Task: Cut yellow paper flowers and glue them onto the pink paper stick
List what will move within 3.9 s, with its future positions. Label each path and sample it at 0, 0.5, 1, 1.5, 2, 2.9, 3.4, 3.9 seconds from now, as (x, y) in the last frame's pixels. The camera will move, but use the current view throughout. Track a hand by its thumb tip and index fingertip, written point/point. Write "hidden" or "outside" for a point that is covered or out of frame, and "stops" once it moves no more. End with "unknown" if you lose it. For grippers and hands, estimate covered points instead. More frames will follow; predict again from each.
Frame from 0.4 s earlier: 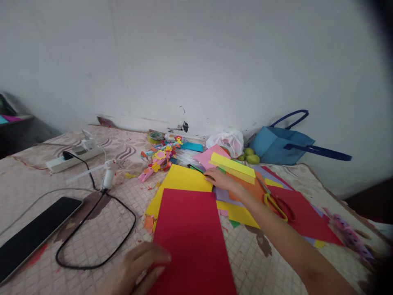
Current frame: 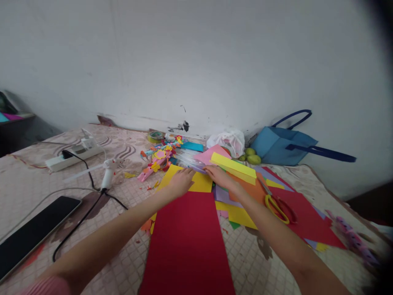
red paper sheet: (186, 241) (186, 241) (186, 241) (186, 241) (186, 241) (186, 241) (191, 244) (183, 260)
purple paper sheet: (198, 166) (193, 165) (194, 163) (198, 142) (225, 125) (179, 168) (171, 189) (175, 196)
left hand: (192, 184)/(196, 177) (190, 194)/(193, 189) (189, 196)/(192, 191) (187, 195)/(190, 187) (185, 168)/(178, 156) (153, 182)/(153, 180) (146, 206)/(148, 204) (147, 217)/(148, 216)
right hand: (206, 172)/(201, 171) (187, 169)/(185, 168) (189, 156)/(190, 156) (209, 119)/(209, 121) (260, 108)/(260, 112) (222, 204)/(227, 209) (213, 216)/(216, 216) (214, 225)/(215, 225)

